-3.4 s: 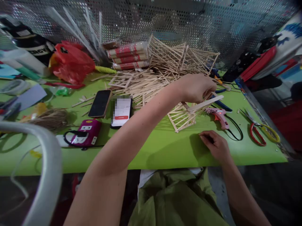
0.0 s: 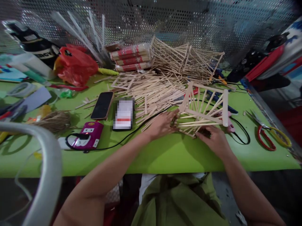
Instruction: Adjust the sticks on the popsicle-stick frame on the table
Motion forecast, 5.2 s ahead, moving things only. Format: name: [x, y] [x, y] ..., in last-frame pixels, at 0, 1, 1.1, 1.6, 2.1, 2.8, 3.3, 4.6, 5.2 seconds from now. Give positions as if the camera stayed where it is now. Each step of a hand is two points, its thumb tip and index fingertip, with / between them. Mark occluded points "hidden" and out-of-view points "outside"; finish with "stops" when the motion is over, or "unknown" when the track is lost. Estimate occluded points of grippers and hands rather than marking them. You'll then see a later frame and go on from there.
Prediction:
left hand: [180, 129]/[181, 115] [175, 119]/[178, 116] [176, 119]/[179, 117] [175, 118]/[179, 117] [175, 119]/[178, 119] [175, 119]/[178, 118] [175, 119]/[178, 119] [175, 120]/[177, 117] [196, 138]/[189, 108]
right hand: [196, 131]/[197, 130] [201, 127]/[203, 130] [201, 127]/[202, 129] [201, 128]/[202, 129] [203, 128]/[202, 129] [199, 131]/[200, 128] [198, 130]/[200, 129] [217, 124]/[217, 118] [219, 94]/[203, 78]

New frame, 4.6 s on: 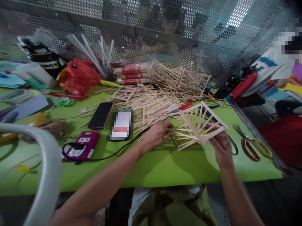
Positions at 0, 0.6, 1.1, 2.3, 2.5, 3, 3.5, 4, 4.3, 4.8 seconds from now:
left hand: [170, 131]/[173, 128] [190, 148]/[183, 120] [190, 148]/[184, 121] [184, 129]/[179, 131] [187, 130]/[181, 132] [182, 123]/[181, 126] [186, 123]/[187, 126] [200, 189]/[197, 197] outside/[187, 221] [190, 141]/[192, 139]
right hand: [208, 135]/[208, 129] [207, 110]/[195, 96] [202, 113]/[192, 99] [201, 113]/[191, 100] stops

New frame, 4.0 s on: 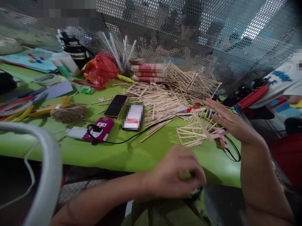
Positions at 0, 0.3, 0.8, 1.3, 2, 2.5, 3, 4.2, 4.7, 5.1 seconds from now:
wooden popsicle-stick frame: [200, 127] [200, 128] [202, 125] [205, 127] [207, 129] [206, 128] [201, 127] [204, 126] [207, 128] [203, 127]
left hand: [204, 178]/[201, 184] [190, 217]/[186, 210] [198, 138]/[200, 137] [204, 130]/[206, 132] [213, 126]/[208, 130] [213, 129]/[208, 133] [195, 117]/[188, 127] [195, 150]/[191, 122] stops

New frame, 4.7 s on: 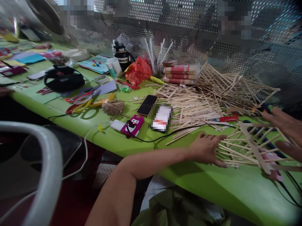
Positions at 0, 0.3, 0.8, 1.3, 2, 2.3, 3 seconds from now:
wooden popsicle-stick frame: [251, 146] [248, 146] [245, 145] [245, 146] [249, 146] stops
left hand: [229, 168]/[227, 136] [227, 167]/[227, 137] [224, 168]/[225, 137] [224, 169]/[225, 137] [223, 166]/[223, 136] [227, 166]/[224, 136] [228, 168]/[225, 135]

